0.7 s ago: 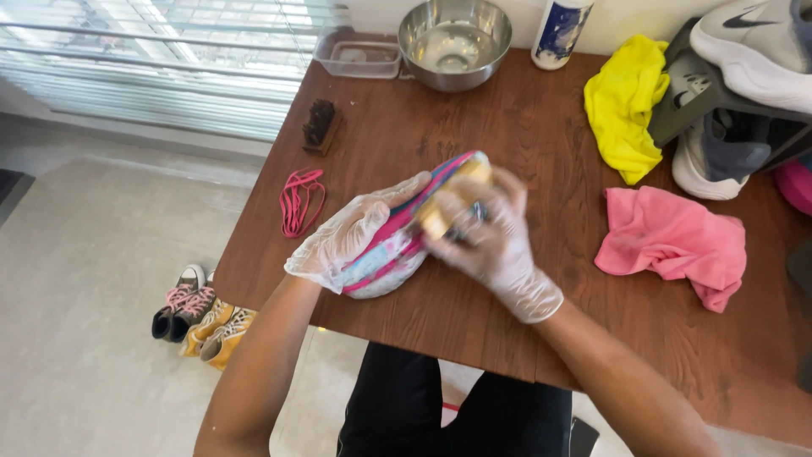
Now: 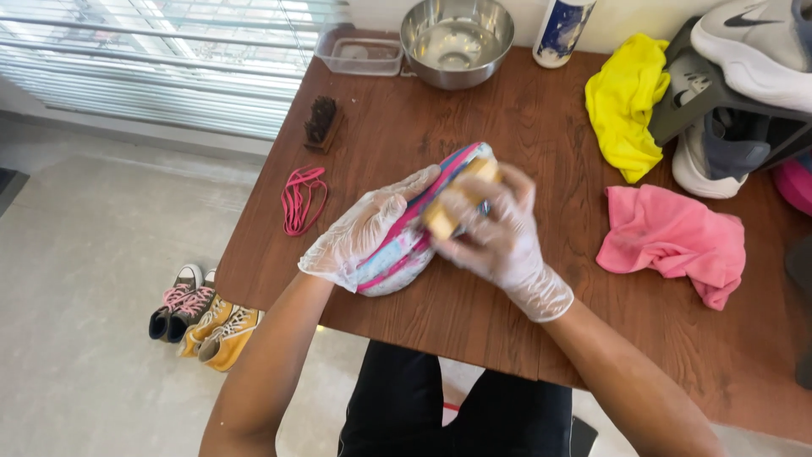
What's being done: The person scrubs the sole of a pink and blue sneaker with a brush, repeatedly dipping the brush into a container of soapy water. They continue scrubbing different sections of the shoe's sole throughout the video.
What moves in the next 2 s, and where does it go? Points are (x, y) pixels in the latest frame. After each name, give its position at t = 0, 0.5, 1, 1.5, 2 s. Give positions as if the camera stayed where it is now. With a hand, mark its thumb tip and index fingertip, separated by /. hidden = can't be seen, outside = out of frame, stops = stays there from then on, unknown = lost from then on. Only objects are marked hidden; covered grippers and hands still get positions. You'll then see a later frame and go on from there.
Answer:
left hand: (406, 199)/(440, 172) (433, 226)/(436, 173) stops
right hand: (430, 239)/(442, 197) (468, 212)/(489, 174) (468, 220)/(489, 181) (467, 217)/(487, 178) (482, 207)/(504, 172)

